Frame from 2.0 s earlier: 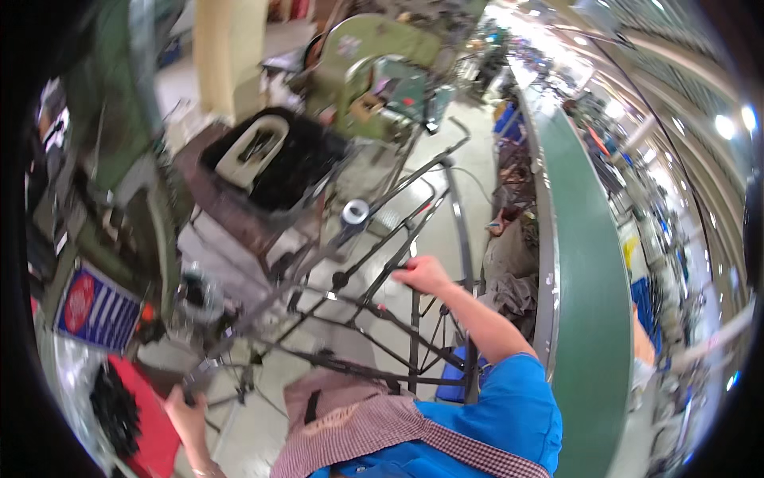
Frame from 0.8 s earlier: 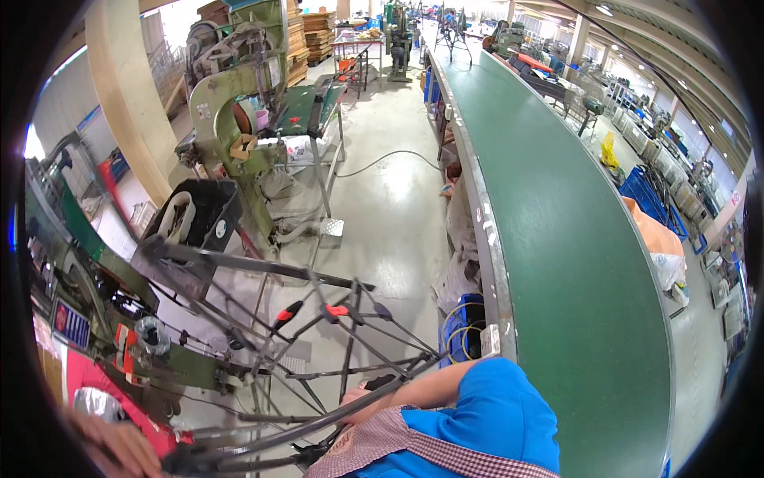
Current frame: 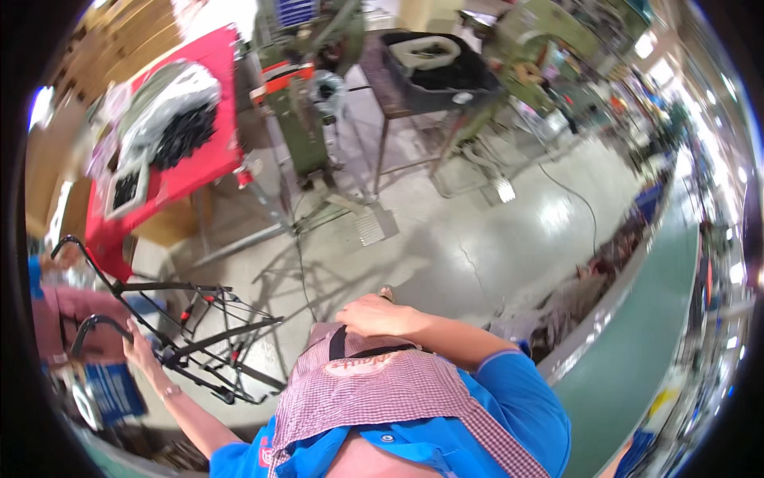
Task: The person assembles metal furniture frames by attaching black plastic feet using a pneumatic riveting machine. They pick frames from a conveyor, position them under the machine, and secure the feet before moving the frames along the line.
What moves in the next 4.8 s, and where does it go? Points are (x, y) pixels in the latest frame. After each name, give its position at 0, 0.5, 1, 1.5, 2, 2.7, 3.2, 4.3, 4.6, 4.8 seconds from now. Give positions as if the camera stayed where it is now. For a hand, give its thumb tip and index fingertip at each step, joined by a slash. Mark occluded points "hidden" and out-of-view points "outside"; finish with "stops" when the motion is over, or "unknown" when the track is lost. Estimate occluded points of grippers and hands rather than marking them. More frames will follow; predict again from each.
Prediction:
black tubular folding frame: (197, 335) (170, 358) (139, 328) stops
small black triangular plastic piece: hidden hidden hidden hidden (165, 173) (197, 157) (222, 166) (238, 176) (242, 178) (241, 185)
left hand: (129, 320)/(137, 334) (156, 353)/(158, 353) (230, 249)/(227, 252) (168, 169)/(164, 172) (170, 169)/(165, 170) (193, 157)/(196, 159) (217, 165)/(220, 167) (234, 175)/(237, 178) (237, 178)/(240, 180) (237, 186)/(240, 188)
right hand: (350, 330)/(348, 322) (354, 155)/(353, 150) (324, 103)/(327, 96) (332, 104)/(331, 103) (332, 99)/(332, 99) (326, 84)/(325, 86) (334, 73)/(328, 79) (310, 88)/(309, 91) (309, 72)/(309, 76) (293, 68)/(292, 69)

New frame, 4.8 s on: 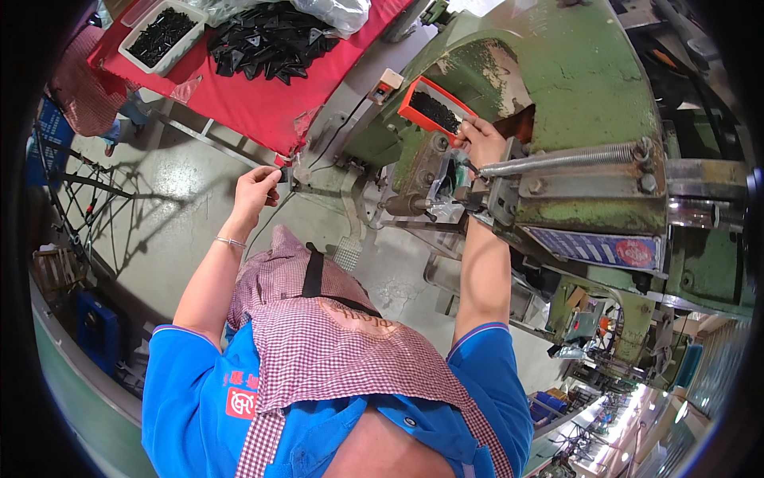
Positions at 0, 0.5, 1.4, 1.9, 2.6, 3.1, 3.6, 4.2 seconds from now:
small black triangular plastic piece: (283, 174) (287, 173) (290, 183) (290, 188) (340, 194) (416, 191) (422, 200) (425, 205)
left hand: (278, 172)/(280, 174) (282, 171)/(285, 172) (289, 184)/(292, 183) (293, 191)/(295, 189) (353, 202)/(355, 199) (438, 198)/(436, 197) (432, 200)/(432, 189) (328, 199)/(328, 197)
right hand: (464, 123)/(461, 119) (472, 153)/(470, 149) (456, 197)/(455, 205) (452, 171)/(458, 171) (455, 174)/(464, 168) (456, 182)/(467, 171) (465, 175)/(478, 160) (450, 179)/(455, 168)

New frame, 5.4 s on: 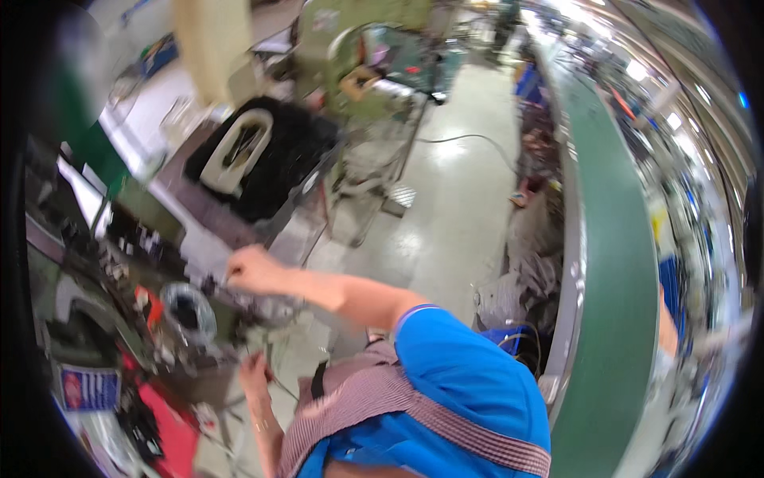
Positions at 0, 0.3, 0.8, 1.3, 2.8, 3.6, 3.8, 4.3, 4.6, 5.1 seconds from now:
long curved black plastic strip: hidden hidden hidden hidden (488, 53) (451, 120) (447, 114) (420, 112) stops
small black plastic fitting: hidden hidden hidden (268, 193) hidden (420, 86) (416, 90) hidden hidden hidden
left hand: (261, 354)/(263, 352) (302, 267)/(303, 267) (284, 183)/(280, 178) (274, 194)/(267, 192) (444, 112)/(443, 110) (420, 87)/(418, 89) (413, 86)/(412, 89) (403, 99)/(403, 99) (406, 101)/(402, 102) (396, 132)/(389, 136)
right hand: (236, 280)/(235, 273) (354, 237)/(354, 238) (435, 185)/(434, 186) (428, 85)/(428, 85) (493, 53)/(492, 49) (456, 105)/(449, 101) (450, 98)/(442, 94) (423, 90)/(418, 88) (420, 88)/(413, 85) (418, 75)/(418, 76)

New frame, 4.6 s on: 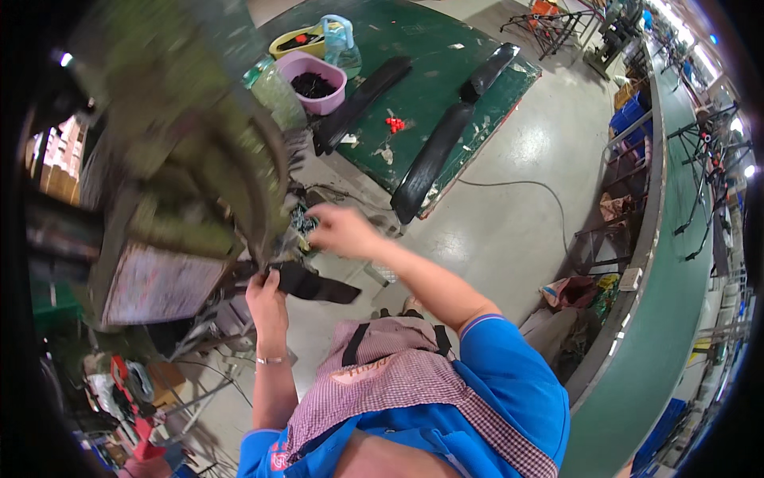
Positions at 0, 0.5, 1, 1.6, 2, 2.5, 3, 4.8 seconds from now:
black tubular folding frame: (710, 155) (710, 155) (710, 155) (710, 155) (710, 155) (712, 187) (727, 224) outside
small red plastic clip: hidden (399, 127) (500, 193) (636, 307) hidden hidden hidden hidden
left hand: (274, 271)/(273, 266) (256, 316)/(256, 311) (354, 308)/(354, 304) (533, 272)/(531, 268) (574, 262)/(572, 259) (603, 219)/(599, 217) (659, 227)/(657, 227) unknown
right hand: (318, 228)/(317, 210) (407, 125)/(408, 124) (504, 199)/(501, 195) (636, 304)/(636, 302) (662, 314)/(657, 314) (679, 263)/(675, 261) (702, 331)/(697, 332) (374, 344)/(386, 341)

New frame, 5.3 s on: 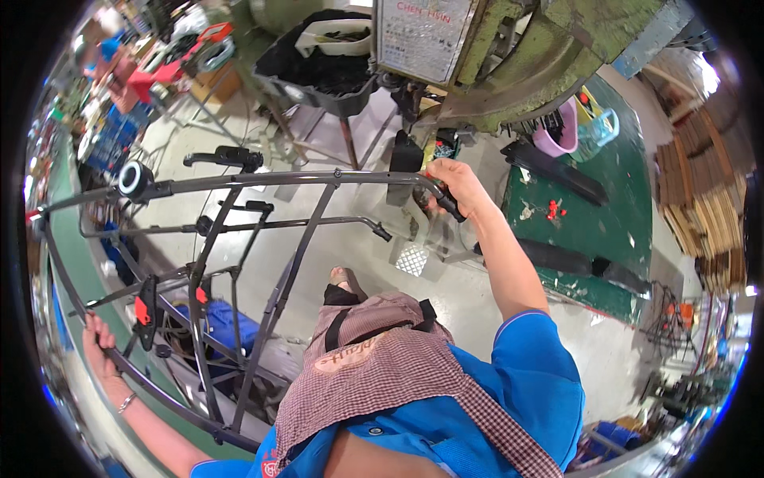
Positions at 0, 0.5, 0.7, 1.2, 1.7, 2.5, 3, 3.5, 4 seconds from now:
black tubular folding frame: (215, 263) (231, 148) (233, 142) (234, 138) (238, 128) (195, 127) (172, 139) (134, 176) (162, 168)
long curved black plastic strip: (406, 155) (406, 155) (406, 155) (406, 155) (406, 155) (399, 182) (395, 198) (280, 70) outside
small red plastic clip: hidden hidden hidden (426, 146) (419, 150) (434, 151) (433, 176) (338, 155) outside
left hand: (86, 313)/(92, 310) (144, 194)/(148, 197) (154, 177)/(154, 185) (158, 172)/(160, 179) (158, 175)/(160, 179) (156, 175)/(152, 188) (160, 182)/(157, 191) (127, 188)/(125, 198) (171, 196)/(172, 197)
right hand: (432, 163)/(429, 175) (465, 144)/(461, 152) (464, 152)/(458, 158) (414, 149)/(426, 147) (452, 177)/(469, 184) (337, 205)/(343, 203) (351, 227)/(347, 220) (286, 205)/(278, 201) (164, 105)/(165, 108)

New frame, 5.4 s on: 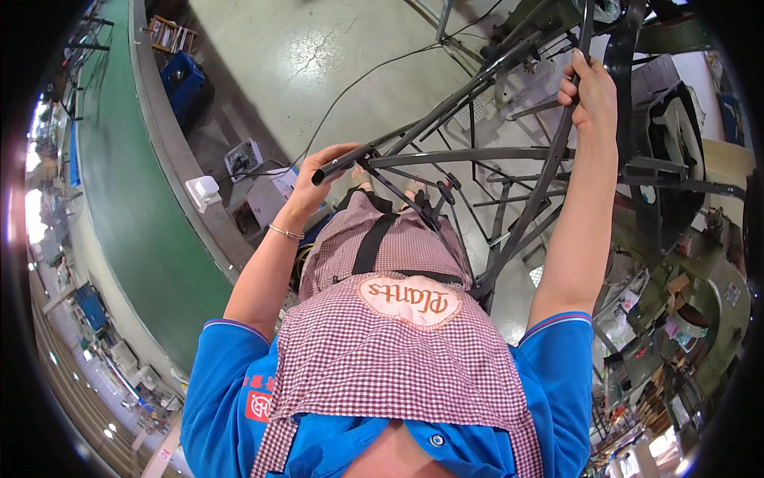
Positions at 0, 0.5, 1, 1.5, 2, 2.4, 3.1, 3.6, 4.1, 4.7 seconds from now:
black tubular folding frame: (489, 161) (482, 142) (485, 147) (486, 154) (543, 147) (521, 151) (467, 138) (482, 115) (500, 124) (492, 114)
long curved black plastic strip: (621, 84) (608, 95) (611, 117) (609, 129) (600, 95) (545, 3) hidden hidden hidden outside
left hand: (352, 163)/(360, 147) (324, 148)/(340, 121) (348, 153)/(371, 143) (355, 153)/(386, 146) (477, 163)/(491, 135) (459, 147)/(455, 140) (437, 112)/(435, 105) (437, 122)/(435, 119) (439, 134)/(441, 128) outside
right hand: (575, 50)/(571, 57) (565, 35)/(561, 39) (554, 31)/(550, 38) (557, 37)/(554, 45) (558, 40)/(557, 44) (585, 199)/(572, 198) (490, 256)/(483, 252) (348, 165)/(350, 148) (524, 209)/(513, 204) (513, 181)/(500, 185)

